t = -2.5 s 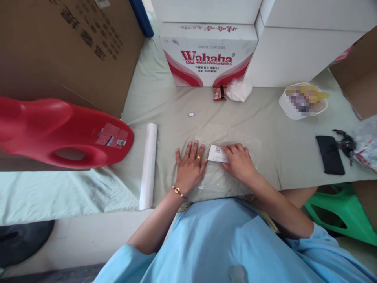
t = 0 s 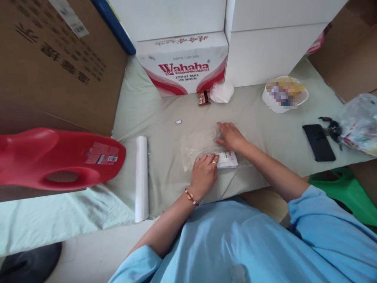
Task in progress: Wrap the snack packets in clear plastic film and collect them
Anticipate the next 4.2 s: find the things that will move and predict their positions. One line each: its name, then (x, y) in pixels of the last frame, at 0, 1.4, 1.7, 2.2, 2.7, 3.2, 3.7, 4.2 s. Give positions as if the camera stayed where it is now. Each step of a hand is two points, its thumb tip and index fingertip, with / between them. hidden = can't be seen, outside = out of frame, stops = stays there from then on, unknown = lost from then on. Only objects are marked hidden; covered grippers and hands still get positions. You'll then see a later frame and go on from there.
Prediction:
white snack packets: (225, 160) (216, 162) (215, 162) (217, 160) (228, 157) (223, 158) (223, 159) (212, 159)
clear plastic film sheet: (207, 151) (218, 162) (216, 162) (218, 161) (233, 157) (232, 158) (227, 159) (212, 159)
left hand: (214, 165)/(221, 157) (202, 153)/(208, 155) (194, 180)/(204, 177) (194, 167)/(191, 168) (217, 167)/(224, 160) (221, 178)/(224, 159) (221, 176)/(226, 159) (220, 177)/(225, 167)
right hand: (217, 139)/(217, 125) (224, 165)/(220, 153) (217, 173)/(211, 163) (220, 174)/(210, 167) (222, 175)/(214, 167) (252, 155)/(255, 150) (243, 151)/(245, 154) (219, 157)/(215, 156)

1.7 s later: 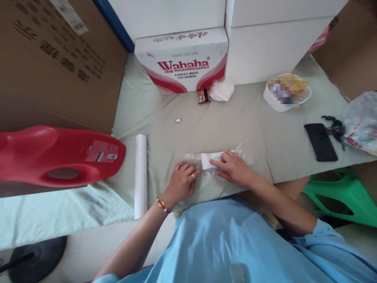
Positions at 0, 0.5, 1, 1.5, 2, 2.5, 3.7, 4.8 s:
white snack packets: (213, 160) (215, 159) (226, 156) (221, 157) (221, 157) (209, 158) (214, 157) (315, 55)
clear plastic film sheet: (214, 161) (216, 160) (232, 155) (230, 156) (225, 157) (210, 158) (215, 157) (313, 57)
left hand: (192, 179)/(202, 175) (192, 165)/(190, 166) (216, 166)/(223, 158) (219, 176)/(223, 157) (220, 174)/(225, 157) (218, 176)/(224, 165) (217, 161)/(214, 155) (183, 187)/(188, 184)
right hand: (215, 172)/(209, 161) (218, 173)/(209, 166) (221, 174)/(213, 166) (250, 154)/(254, 148) (242, 149)/(244, 152) (217, 155)/(213, 155) (222, 152)/(220, 146) (336, 40)/(323, 51)

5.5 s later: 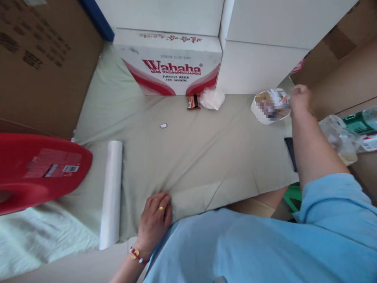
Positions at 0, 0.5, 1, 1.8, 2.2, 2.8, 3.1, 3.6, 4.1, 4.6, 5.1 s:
crumpled clear plastic film sheet: hidden hidden hidden (230, 125) (222, 169) (212, 171) (232, 169) (239, 162) (224, 168) (221, 170) (219, 177)
small scrap of clear plastic film: hidden hidden hidden hidden hidden (212, 172) (201, 163) (217, 124) stops
left hand: (168, 202)/(173, 198) (168, 201)/(172, 198) (169, 201)/(173, 198) (166, 204)/(172, 202) (222, 181)/(210, 158) (219, 173)/(216, 164) (208, 159)/(206, 160) (230, 161)/(224, 171) (223, 171)/(219, 170) (220, 172)/(218, 174) (215, 178)/(211, 182)

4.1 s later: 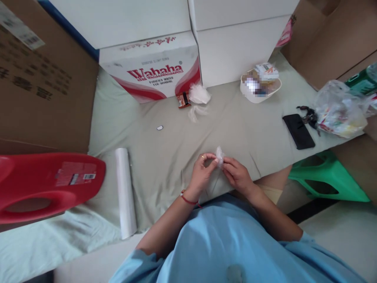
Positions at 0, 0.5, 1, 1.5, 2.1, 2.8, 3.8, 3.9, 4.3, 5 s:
crumpled clear plastic film sheet: (220, 156) (218, 159) (215, 165) (213, 168) (210, 160) (208, 161) (214, 174) (214, 173) (216, 171) (212, 173)
left hand: (218, 159)/(215, 159) (216, 161)/(215, 163) (210, 167)/(209, 172) (200, 165)/(199, 160) (208, 166)/(205, 172) (207, 169)/(203, 174) (198, 178)/(195, 180) (197, 176)/(195, 172) (208, 175)/(208, 168) (205, 174)/(206, 175)
right hand: (224, 169)/(217, 168) (222, 174)/(216, 173) (220, 164)/(222, 168) (222, 163)/(224, 167) (222, 161)/(221, 157) (214, 166)/(218, 168) (233, 166)/(237, 170) (233, 165)/(237, 170) (227, 165)/(232, 169) (216, 170)/(217, 166)

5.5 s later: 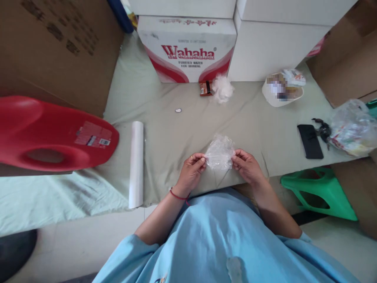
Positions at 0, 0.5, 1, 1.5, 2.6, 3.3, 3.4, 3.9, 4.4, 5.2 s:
crumpled clear plastic film sheet: (220, 153) (211, 157) (216, 162) (215, 149) (202, 144) (210, 145) (212, 146) (206, 149) (211, 153) (214, 152)
left hand: (206, 160)/(205, 159) (200, 160)/(201, 160) (206, 158)/(202, 160) (193, 154)/(189, 153) (164, 138)/(164, 143) (192, 137)/(190, 149) (191, 139)/(188, 151) (179, 137)/(185, 137) (189, 150)/(184, 156) (206, 137)/(204, 132)
right hand: (232, 157)/(234, 159) (220, 159)/(221, 161) (229, 157)/(230, 159) (246, 150)/(247, 150) (225, 137)/(227, 142) (239, 137)/(238, 144) (247, 131)/(243, 138) (227, 144)/(227, 144) (234, 148)/(236, 143) (235, 148)/(235, 143)

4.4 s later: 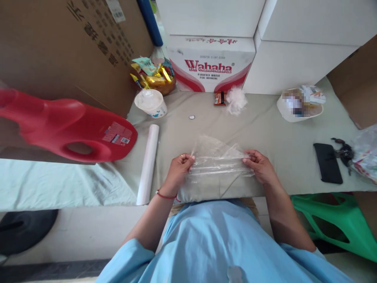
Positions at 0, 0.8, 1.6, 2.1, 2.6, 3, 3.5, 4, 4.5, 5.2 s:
crumpled clear plastic film sheet: (218, 161) (221, 160) (230, 148) (225, 146) (221, 149) (220, 149) (218, 155) (217, 160) (219, 162) (218, 159)
left hand: (197, 156)/(192, 160) (215, 144)/(213, 139) (198, 146)/(199, 147) (215, 160)/(209, 171) (198, 169)/(197, 175) (212, 159)/(203, 165) (219, 168)/(207, 174) (206, 170)/(200, 176) (199, 169)/(197, 174) (190, 162)/(188, 166)
right hand: (242, 159)/(244, 154) (243, 159)/(244, 154) (263, 132)/(262, 128) (225, 168)/(217, 163) (227, 168)/(221, 164) (228, 167)/(224, 166) (215, 152)/(210, 143) (215, 149)/(211, 141) stops

